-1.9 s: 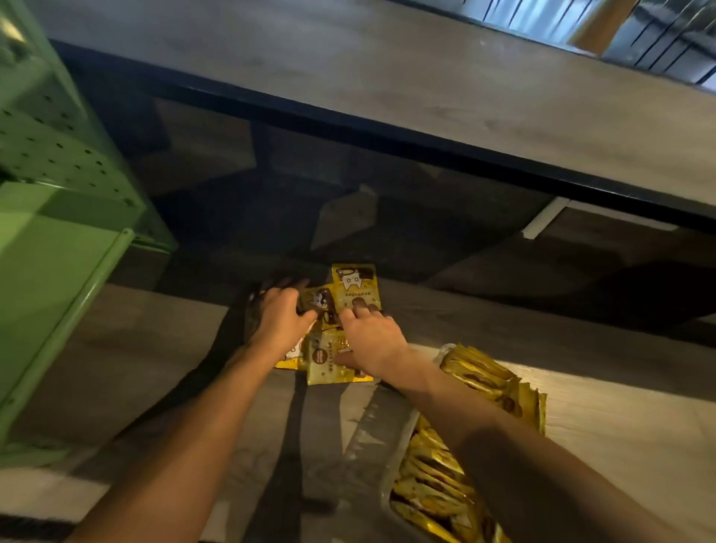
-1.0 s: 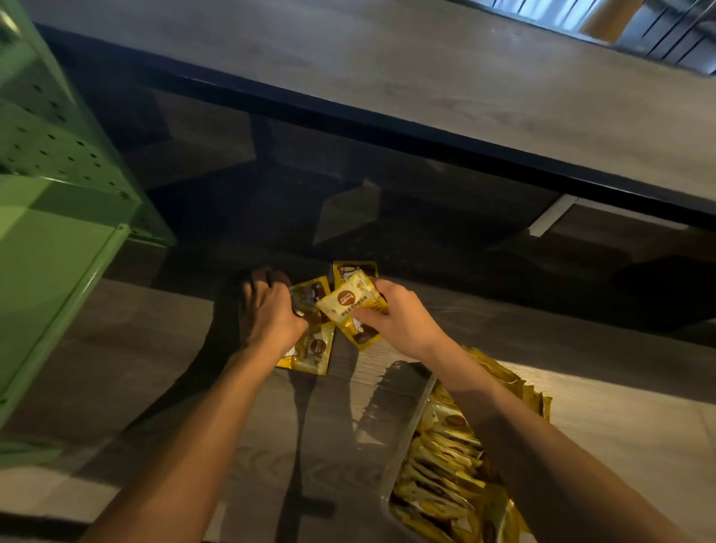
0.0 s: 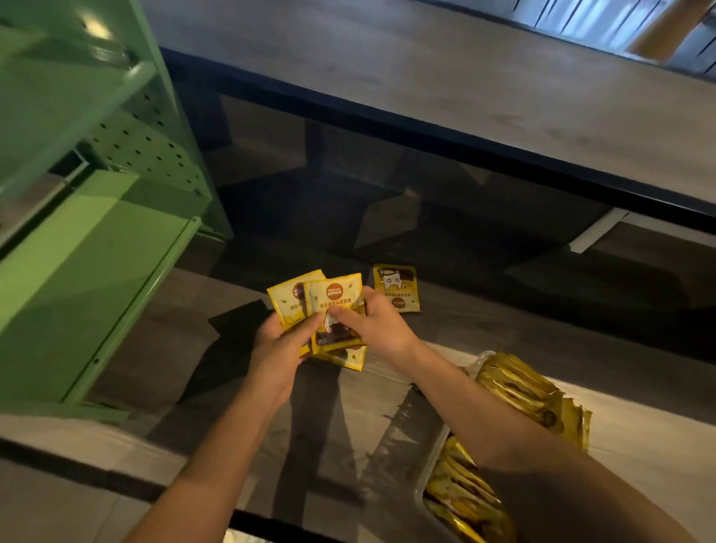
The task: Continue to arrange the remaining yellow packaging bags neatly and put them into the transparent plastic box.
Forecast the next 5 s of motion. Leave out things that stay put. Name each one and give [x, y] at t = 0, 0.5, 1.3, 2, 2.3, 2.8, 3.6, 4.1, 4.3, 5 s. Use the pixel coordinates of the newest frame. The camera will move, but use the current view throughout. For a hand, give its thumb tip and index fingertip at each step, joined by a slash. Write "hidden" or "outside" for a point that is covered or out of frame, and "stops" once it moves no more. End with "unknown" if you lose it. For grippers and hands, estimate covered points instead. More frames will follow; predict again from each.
yellow cat-print packet: [396, 288] [396, 288] [396, 288] [396, 288] [395, 289] [396, 299] [516, 323] [627, 415] [597, 428] [561, 418]
yellow cat-print packet: [345, 356] [334, 344] [400, 349] [383, 333] [355, 330] [351, 322] [462, 318] [518, 369] [525, 376] [514, 379]
yellow cat-print packet: [337, 313] [289, 322] [370, 300] [349, 309] [323, 311] [322, 305] [431, 291] [474, 329] [479, 334] [472, 341]
yellow cat-print packet: [293, 305] [244, 318] [329, 294] [330, 303] [305, 308] [303, 305] [409, 283] [455, 317] [460, 321] [455, 327]
left hand: [324, 316]/[317, 302] [273, 324]/[262, 314] [351, 302]/[352, 289] [364, 323]/[354, 304] [338, 325]/[330, 309] [335, 319]/[330, 306] [445, 310]/[437, 294] [489, 348]/[483, 332] [495, 356]/[488, 340] [487, 359]/[477, 341]
right hand: [329, 304]/[330, 299] [336, 346]/[350, 306] [388, 340]/[389, 312] [434, 279]/[437, 279] [393, 282]/[387, 257] [400, 304]/[387, 260] [506, 322]/[508, 307] [616, 408]/[668, 373] [579, 426]/[611, 390] [523, 432]/[538, 407]

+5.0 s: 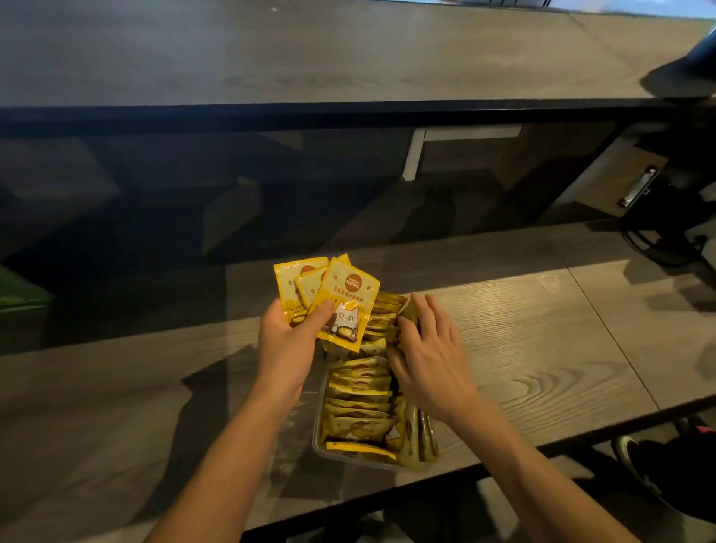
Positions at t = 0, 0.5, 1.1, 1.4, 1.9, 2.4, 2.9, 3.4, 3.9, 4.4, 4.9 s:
yellow cat-print packet: [345, 306] [351, 310] [378, 326] [423, 342] [407, 384] [405, 388] hidden hidden hidden hidden hidden
yellow cat-print packet: [310, 290] [316, 294] [343, 301] [337, 311] [336, 313] [344, 316] [352, 320] [401, 368] [406, 404] [404, 402] hidden
yellow cat-print packet: [290, 284] [296, 290] [310, 294] [290, 291] [289, 290] [299, 292] [305, 292] [346, 324] [324, 346] [321, 358] [359, 386]
left hand: [327, 299]/[317, 288] [335, 304]/[323, 294] [344, 311]/[341, 298] [320, 301]/[315, 292] [319, 299]/[314, 291] [329, 302]/[324, 295] [337, 304]/[331, 294] [355, 318]/[357, 320] [324, 337]/[335, 335] [320, 350]/[332, 347] [351, 395]/[359, 366]
right hand: [386, 345]/[398, 319] [390, 342]/[399, 295] [374, 314]/[393, 320] [430, 327]/[440, 276] [392, 402]/[402, 388] [385, 396]/[392, 366] [389, 379]/[384, 368] [406, 343]/[406, 338] [405, 412]/[397, 374] [378, 437]/[392, 400] [376, 415]/[394, 349]

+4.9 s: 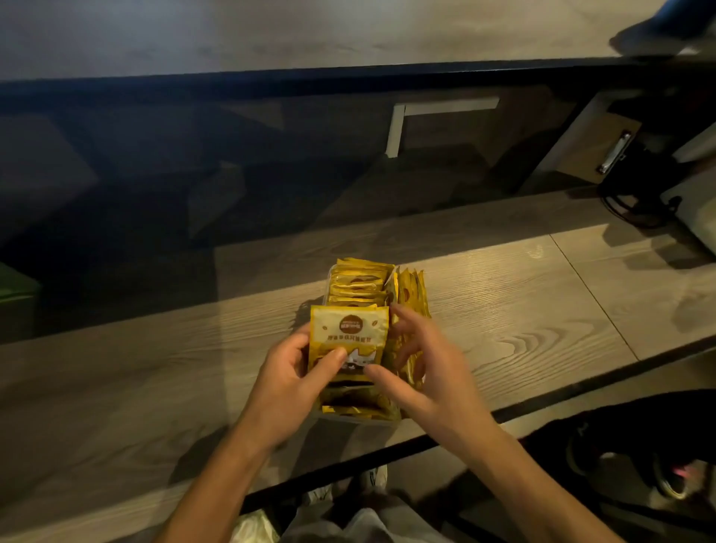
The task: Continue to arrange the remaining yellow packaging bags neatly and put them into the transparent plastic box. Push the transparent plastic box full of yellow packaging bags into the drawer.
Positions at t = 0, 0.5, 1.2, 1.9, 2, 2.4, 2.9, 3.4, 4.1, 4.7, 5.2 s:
transparent plastic box of yellow packets: [371, 339] [371, 339] [371, 339] [371, 339] [371, 339] [371, 339] [375, 346] [383, 334] [347, 326] [358, 260] [420, 210]
yellow cat-print packet: [349, 341] [353, 396] [344, 400] [352, 388] [353, 393] [358, 390] hidden hidden hidden hidden hidden
left hand: [343, 352]/[349, 326] [334, 405]/[344, 393] [337, 401]/[342, 387] [354, 393]/[355, 378] [358, 396]/[361, 383] [338, 374]/[332, 368] [347, 329]/[315, 313] [358, 294]/[336, 275] [291, 339]/[282, 324] [321, 274]/[295, 255] [395, 248]/[368, 224]
right hand: [367, 367]/[382, 307] [368, 405]/[366, 392] [358, 410]/[363, 407] [358, 394]/[353, 383] [361, 393]/[359, 392] [406, 336]/[400, 305] [400, 265]/[404, 246] [423, 269]/[425, 283] [388, 335]/[399, 274] [391, 295]/[411, 243] [448, 238]/[468, 209]

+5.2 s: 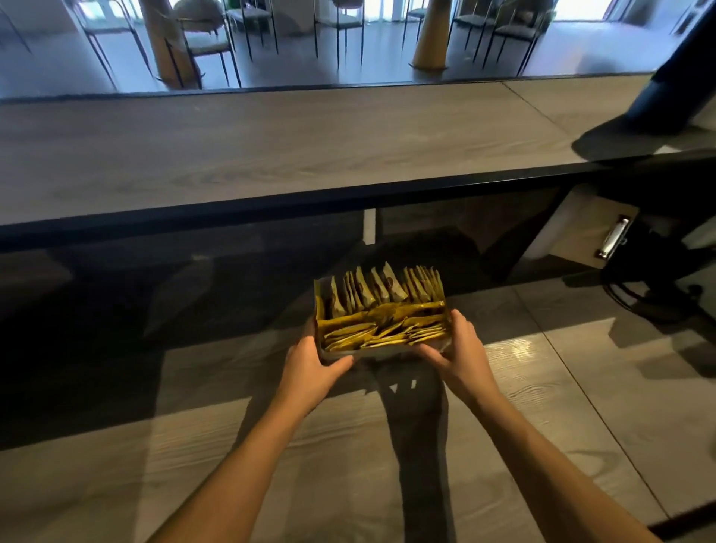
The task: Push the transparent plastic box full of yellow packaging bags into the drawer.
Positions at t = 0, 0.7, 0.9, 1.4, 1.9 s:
transparent plastic box of yellow packets: [380, 316] [423, 253] [431, 247] [439, 242] [438, 243]
left hand: [354, 357]/[328, 327] [403, 285]/[378, 270] [412, 278]/[380, 257] [420, 271]/[398, 250] [419, 275]/[393, 254]
right hand: [413, 347]/[439, 310] [452, 281]/[480, 265] [462, 270]/[487, 250] [473, 259]/[483, 249] [480, 278]/[488, 252]

